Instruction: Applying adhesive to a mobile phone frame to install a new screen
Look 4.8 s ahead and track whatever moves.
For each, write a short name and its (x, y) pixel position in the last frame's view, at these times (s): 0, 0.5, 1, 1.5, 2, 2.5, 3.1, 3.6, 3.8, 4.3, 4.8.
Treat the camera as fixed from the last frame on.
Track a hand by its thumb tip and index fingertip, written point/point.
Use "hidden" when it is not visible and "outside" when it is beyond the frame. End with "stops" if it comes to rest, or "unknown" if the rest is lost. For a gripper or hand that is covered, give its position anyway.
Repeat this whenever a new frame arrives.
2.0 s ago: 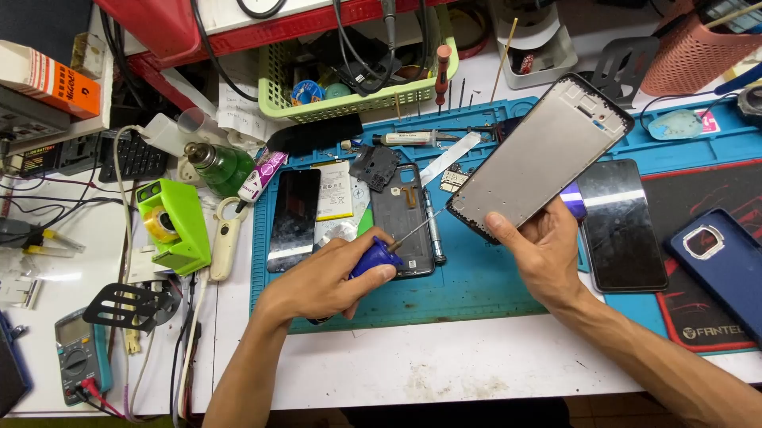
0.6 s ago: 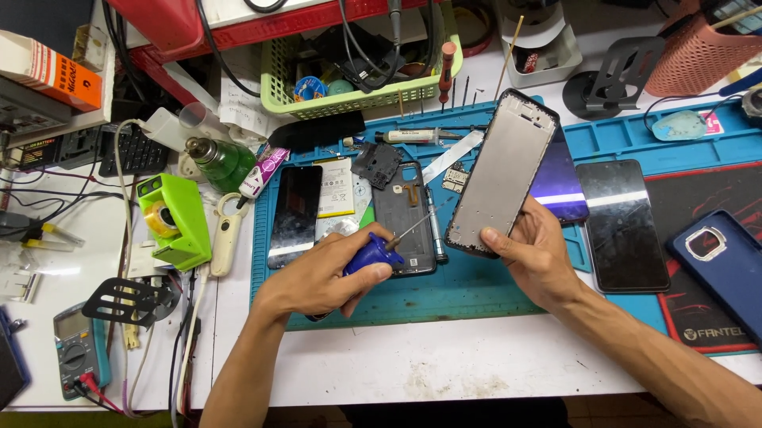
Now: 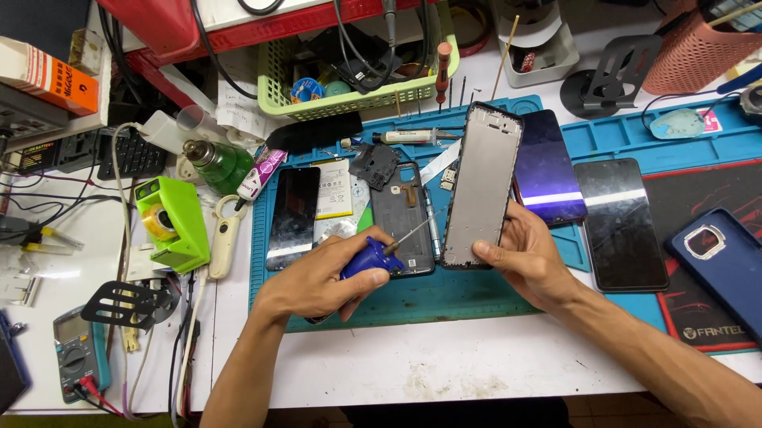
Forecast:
silver phone frame with black rim: (482, 185) (459, 205) (446, 216) (446, 223) (429, 237) (454, 250) (453, 275) (442, 266) (435, 256) (447, 250) (449, 220)
blue electric glue remover tool: (352, 275) (346, 259) (340, 257) (306, 230) (263, 233) (259, 237) (255, 243) stops
left hand: (387, 275)/(396, 266) (370, 250)/(383, 239) (366, 246)/(378, 236) (328, 197)/(324, 192) (276, 201)/(260, 197) (266, 188)/(239, 189) (448, 269)/(439, 248) (434, 252)/(422, 231) (430, 247)/(385, 192) (454, 278)/(460, 215) (471, 331)/(461, 294)
right hand: (471, 239)/(474, 217) (451, 259)/(455, 238) (452, 273)/(454, 255) (445, 263)/(453, 250) (455, 257)/(458, 197) (478, 224)/(482, 194) (473, 209)/(454, 204) (444, 272)/(431, 245) (447, 256)/(428, 234) (479, 215)/(428, 223) (488, 183)/(428, 197)

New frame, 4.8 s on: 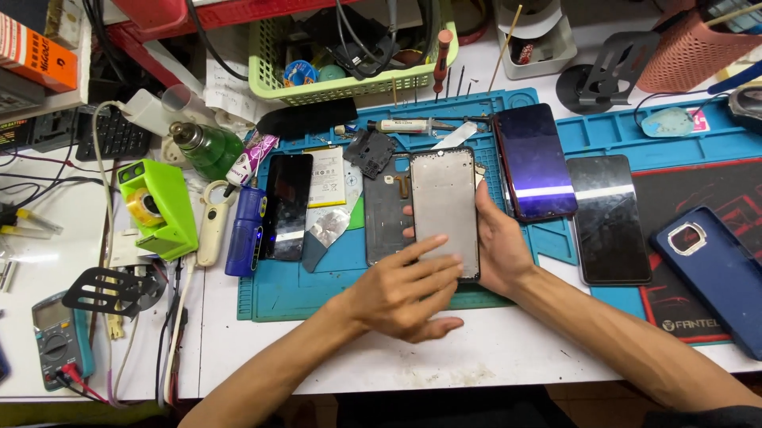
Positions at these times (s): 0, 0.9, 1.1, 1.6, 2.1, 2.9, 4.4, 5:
silver phone frame with black rim: (445, 215) (462, 208) (470, 207) (447, 226) (438, 222) (439, 224) (436, 235) (442, 237)
pink and white adhesive tube: (252, 159) (252, 159) (252, 159) (252, 159) (252, 159) (252, 159) (207, 135) (410, 189)
small black tube cap: (229, 190) (229, 190) (229, 190) (229, 190) (229, 190) (229, 190) hidden (361, 182)
left hand: (464, 325)/(455, 289) (455, 288)/(470, 237) (458, 351)/(434, 320) (404, 213)/(388, 189) (406, 209)/(411, 216) (388, 217)/(382, 226) (184, 145)/(181, 145) (358, 180)/(363, 174)
right hand: (486, 181)/(425, 191) (512, 175)/(442, 175) (511, 172)/(441, 176) (477, 190)/(442, 188) (435, 241)/(432, 223) (433, 244)/(432, 210) (437, 249)/(435, 198) (454, 239)/(463, 191)

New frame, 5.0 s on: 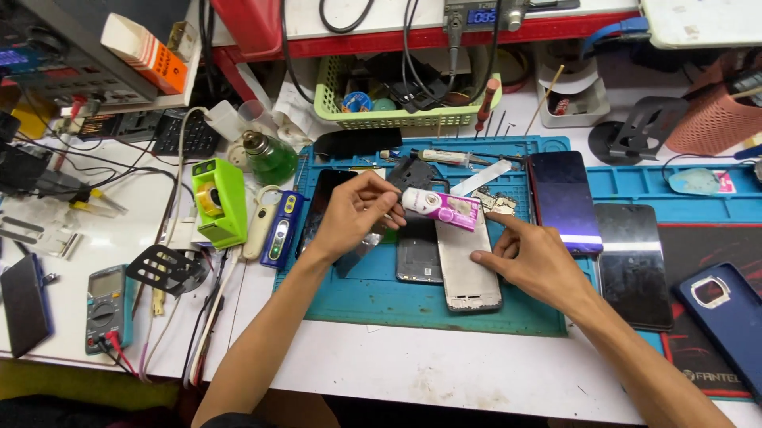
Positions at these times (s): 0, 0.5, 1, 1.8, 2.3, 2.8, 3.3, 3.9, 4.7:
pink and white adhesive tube: (442, 208) (465, 221) (477, 223) (480, 237) (480, 237) (483, 235) (487, 233) stops
small black tube cap: (398, 197) (420, 213) (431, 222) (434, 235) (434, 237) (436, 233) stops
left hand: (395, 194)/(400, 191) (418, 213)/(423, 210) (429, 224)/(432, 218) (433, 228)/(433, 242) (432, 230)/(426, 249) (437, 232)/(436, 241) (441, 234)/(433, 230) (439, 233)/(435, 238) (439, 234)/(438, 227)
right hand: (480, 258)/(491, 215) (508, 243)/(499, 216) (476, 240)/(473, 213) (473, 248)/(461, 226) (471, 251)/(459, 229) (475, 248)/(464, 224) (478, 245)/(466, 221) (480, 243)/(469, 220) (483, 240)/(472, 217)

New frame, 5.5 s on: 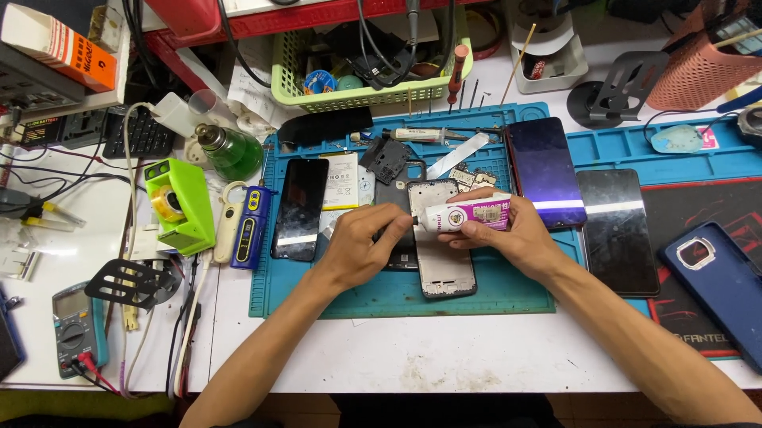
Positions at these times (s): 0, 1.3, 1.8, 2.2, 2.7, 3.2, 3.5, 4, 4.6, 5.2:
small black tube cap: (414, 220) (412, 219) (412, 216) (414, 218) (408, 213) (407, 207) (406, 210) (405, 216) (368, 192) (359, 184)
left hand: (410, 215)/(409, 232) (412, 218)/(410, 223) (415, 219)/(413, 219) (409, 218)/(413, 221) (409, 220)/(408, 202) (407, 203)/(409, 208) (420, 220)/(417, 201) (413, 220)/(413, 211) (382, 190)/(377, 190) (359, 194)/(359, 194)
right hand: (459, 229)/(447, 204) (457, 233)/(446, 206) (464, 228)/(454, 205) (462, 227)/(452, 206) (461, 227)/(453, 205) (448, 225)/(440, 202) (457, 224)/(448, 203) (450, 229)/(439, 205) (463, 210)/(454, 189) (465, 210)/(461, 191)

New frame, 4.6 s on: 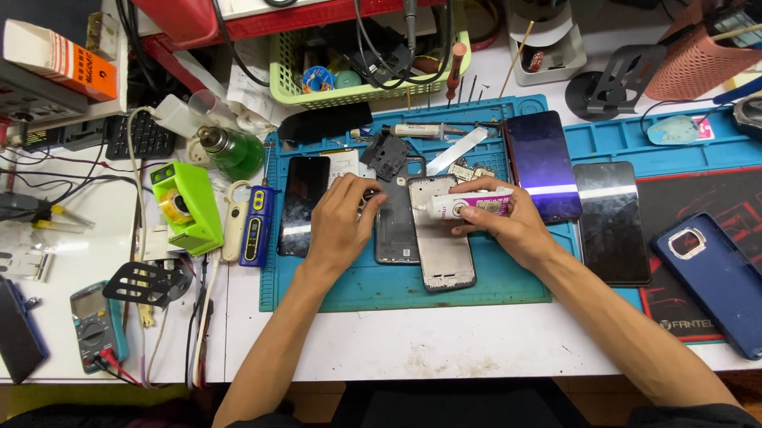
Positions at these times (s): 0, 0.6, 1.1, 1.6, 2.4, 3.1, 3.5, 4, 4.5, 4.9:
silver phone frame with black rim: (442, 233) (442, 233) (442, 233) (442, 233) (442, 233) (446, 235) (454, 235) (469, 225) (458, 216) (462, 227)
pink and white adhesive tube: (469, 204) (470, 203) (468, 205) (466, 205) (435, 231) (383, 209) (387, 215) (394, 205) (391, 190) (383, 180)
small black tube cap: (370, 195) (362, 187) (355, 180) (360, 180) (369, 181) hidden hidden hidden hidden hidden
left hand: (384, 191)/(379, 191) (361, 194)/(361, 194) (360, 181)/(364, 175) (384, 187)/(378, 195) (435, 235)/(424, 219) (370, 193)/(394, 186) (370, 196)/(401, 197) (383, 196)/(409, 189) (390, 176)/(391, 169) (385, 184)/(372, 148)
right hand: (462, 210)/(454, 188) (464, 208)/(461, 189) (461, 214)/(459, 191) (460, 212)/(460, 191) (442, 239)/(443, 219) (468, 218)/(468, 181) (476, 196)/(455, 176) (496, 187)/(444, 188) (507, 159)/(436, 153) (511, 174)/(438, 157)

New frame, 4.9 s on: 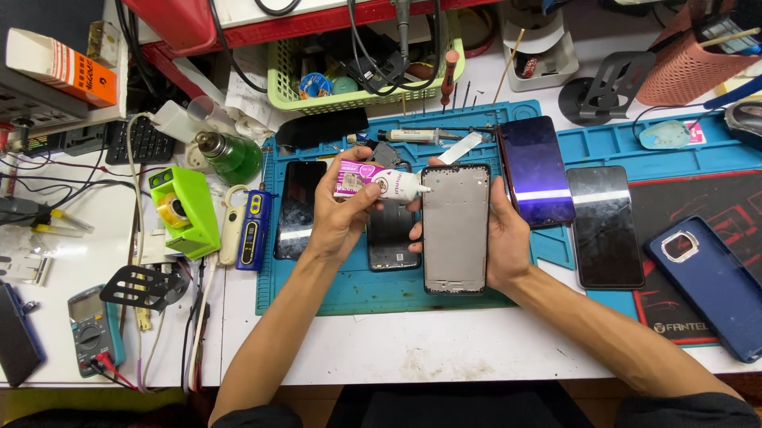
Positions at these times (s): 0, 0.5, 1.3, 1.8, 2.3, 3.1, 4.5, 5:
silver phone frame with black rim: (455, 229) (452, 239) (458, 234) (452, 244) (453, 252) (452, 256) (454, 264) (457, 264)
pink and white adhesive tube: (377, 183) (356, 168) (368, 169) (365, 188) (355, 184) (362, 195) (363, 213) (362, 214)
left hand: (378, 187)/(366, 151) (364, 178)/(368, 181) (379, 179)/(390, 149) (368, 184)/(372, 170) (365, 179)/(371, 173) (386, 192)/(389, 179) (391, 206)/(388, 191) (389, 207)/(388, 192)
right hand: (501, 177)/(431, 160) (496, 183)/(416, 184) (503, 180)/(420, 189) (492, 191)/(418, 189) (496, 193)/(413, 202) (489, 201)/(410, 215) (494, 211)/(414, 219) (489, 216)/(424, 217)

